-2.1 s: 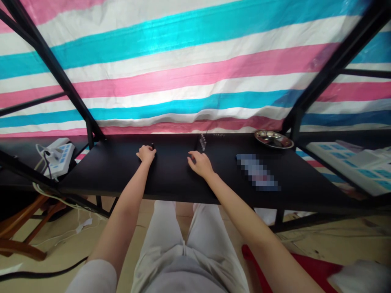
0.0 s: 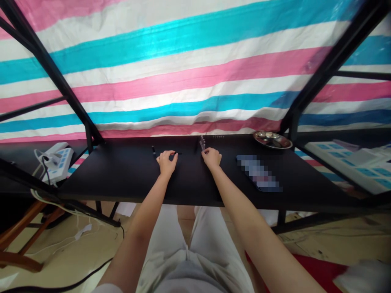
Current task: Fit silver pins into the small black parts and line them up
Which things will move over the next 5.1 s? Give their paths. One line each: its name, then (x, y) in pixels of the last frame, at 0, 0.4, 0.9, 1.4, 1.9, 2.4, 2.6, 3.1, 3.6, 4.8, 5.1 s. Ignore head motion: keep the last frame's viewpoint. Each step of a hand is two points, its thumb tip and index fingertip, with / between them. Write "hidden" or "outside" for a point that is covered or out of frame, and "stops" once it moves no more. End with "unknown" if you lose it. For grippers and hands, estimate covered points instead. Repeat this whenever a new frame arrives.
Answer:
small black part: (173, 155) (174, 156) (177, 157) (179, 159) (182, 159) (180, 155) (170, 152) (157, 148) stops
silver pin: (203, 151) (188, 155) (188, 156) (187, 157) (187, 158) (180, 160) (170, 156) (157, 152) stops
left hand: (176, 155)/(175, 154) (178, 155)/(177, 154) (181, 155)/(182, 153) (183, 157)/(182, 157) (184, 158)/(185, 158) (162, 147)/(164, 149) (144, 148)/(148, 150) (142, 151)/(146, 153) (142, 151)/(146, 154) (192, 153)/(194, 145) (198, 149)/(198, 142)
right hand: (204, 152)/(204, 153) (191, 157)/(192, 158) (191, 158)/(192, 159) (189, 160)/(190, 160) (189, 160)/(190, 160) (180, 161)/(181, 162) (170, 159)/(171, 160) (158, 153)/(158, 153) (158, 154)/(158, 152) (209, 141)/(207, 139) (207, 150)/(207, 147)

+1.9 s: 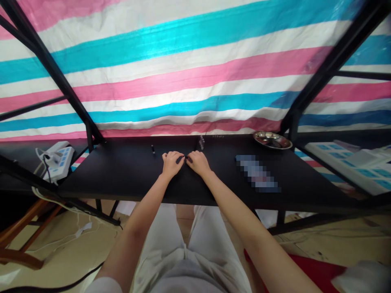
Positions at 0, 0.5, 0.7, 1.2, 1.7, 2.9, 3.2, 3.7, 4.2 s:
small black part: (180, 159) (179, 154) (169, 151) (156, 147) stops
silver pin: (186, 158) (179, 159) (169, 156) (157, 152) stops
small black part: hidden hidden hidden hidden hidden hidden hidden (180, 151) (171, 154)
left hand: (183, 158)/(184, 157) (161, 147)/(163, 148) (143, 147)/(147, 149) (141, 150)/(145, 152) (142, 150)/(145, 153) (190, 153)/(193, 145) (197, 149)/(197, 141) (183, 151)/(183, 150) (175, 151)/(176, 150)
right hand: (188, 159)/(188, 159) (179, 160)/(180, 161) (169, 158)/(170, 160) (157, 153)/(158, 152) (157, 153)/(158, 152) (207, 141)/(206, 139) (206, 150)/(206, 147) (202, 149)/(203, 148) (202, 149)/(202, 149)

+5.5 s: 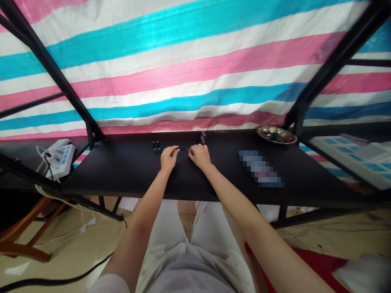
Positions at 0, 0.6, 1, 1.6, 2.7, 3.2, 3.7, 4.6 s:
small black part: (173, 151) (183, 155) (180, 154) (180, 154) (172, 143) (162, 143) stops
silver pin: (188, 149) (190, 149) (187, 151) (186, 151) (172, 148) (162, 147) stops
left hand: (179, 150)/(179, 147) (185, 156)/(187, 146) (184, 154)/(183, 151) (184, 155)/(184, 152) (151, 150)/(153, 149) (152, 149)/(155, 149) (154, 149)/(156, 148) (197, 146)/(200, 136)
right hand: (190, 152)/(191, 153) (192, 151)/(192, 152) (189, 153)/(189, 152) (189, 154)/(188, 153) (171, 149)/(172, 149) (162, 148)/(164, 148) (166, 145)/(166, 144) (204, 143)/(205, 142)

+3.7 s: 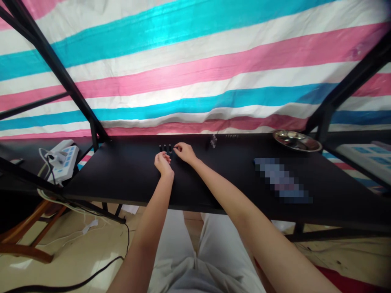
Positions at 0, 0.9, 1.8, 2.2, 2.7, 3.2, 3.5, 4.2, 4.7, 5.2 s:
small black part: hidden hidden (194, 159) (189, 159) (188, 157) (189, 158) (193, 160) (192, 160) (188, 158) (180, 148)
silver pin: hidden hidden (215, 146) (215, 146) (202, 151) (200, 154) (201, 154) (199, 155) (195, 155) (180, 153)
left hand: (162, 154)/(165, 152) (208, 152)/(211, 141) (197, 159)/(196, 158) (193, 159)/(192, 157) (191, 156)/(190, 155) (193, 157)/(194, 153) (196, 162)/(199, 150) (195, 161)/(196, 158) (192, 157)/(192, 155) (159, 153)/(164, 153)
right hand: (175, 149)/(174, 148) (216, 148)/(217, 146) (215, 147)/(216, 146) (215, 148)/(215, 147) (206, 153)/(206, 154) (204, 156)/(203, 156) (204, 155)/(203, 156) (201, 157)/(200, 156) (197, 157)/(197, 157) (180, 154)/(181, 154)

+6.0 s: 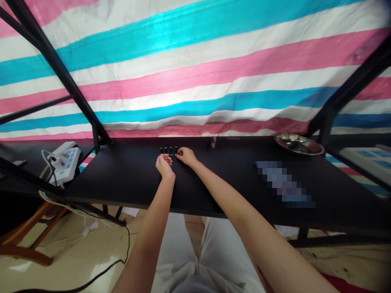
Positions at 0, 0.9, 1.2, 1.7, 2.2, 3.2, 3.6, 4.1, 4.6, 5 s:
small black part: hidden hidden hidden hidden hidden (188, 161) (190, 161) (195, 164) (193, 163) (195, 155)
silver pin: hidden hidden hidden (216, 144) (216, 145) (202, 156) (203, 157) (203, 157) (200, 159) (195, 160)
left hand: (162, 155)/(167, 156) (195, 160)/(195, 166) (209, 165)/(209, 154) (213, 151)/(211, 139) (213, 148)/(212, 148) (194, 158)/(193, 156) (196, 158)/(195, 157) (200, 164)/(202, 156) (197, 162)/(198, 160) (180, 153)/(184, 154)
right hand: (176, 155)/(177, 154) (215, 147)/(216, 147) (213, 146)/(215, 146) (215, 146)/(215, 146) (215, 146)/(216, 146) (204, 158)/(204, 159) (205, 159)/(205, 160) (205, 160)/(205, 160) (202, 161)/(201, 160) (194, 160)/(195, 160)

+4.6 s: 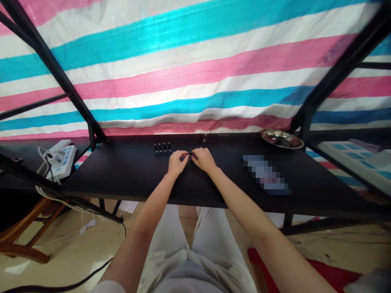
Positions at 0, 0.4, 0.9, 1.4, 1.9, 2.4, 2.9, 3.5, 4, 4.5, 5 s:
small black part: (183, 157) (186, 150) (174, 145) stops
silver pin: (190, 153) (186, 154) (174, 149) (173, 149) (174, 148) (174, 148) (174, 148) (174, 148) (174, 148) (174, 148) hidden
small black part: hidden hidden hidden hidden (198, 140) (198, 140) (199, 141) (191, 152) (185, 157) (183, 156) (179, 153)
silver pin: (205, 139) (205, 139) (205, 139) (205, 139) (205, 139) (205, 139) (202, 139) (192, 156) (192, 154) (189, 153) (192, 151)
left hand: (187, 156)/(188, 154) (171, 147)/(175, 149) (160, 148)/(166, 149) (160, 149)/(166, 149) (160, 149)/(166, 150) (165, 147)/(171, 150) (166, 147)/(172, 150) (189, 159)/(191, 151) (187, 158)/(192, 152) (186, 156)/(188, 156) (183, 152)/(184, 152)
right hand: (192, 156)/(191, 154) (185, 154)/(186, 155) (174, 150)/(175, 150) (174, 150)/(175, 150) (183, 151)/(182, 149) (204, 145)/(207, 142) (198, 142)/(199, 143) (192, 156)/(194, 158) (192, 156)/(191, 158) (190, 156)/(187, 155) (196, 152)/(192, 150)

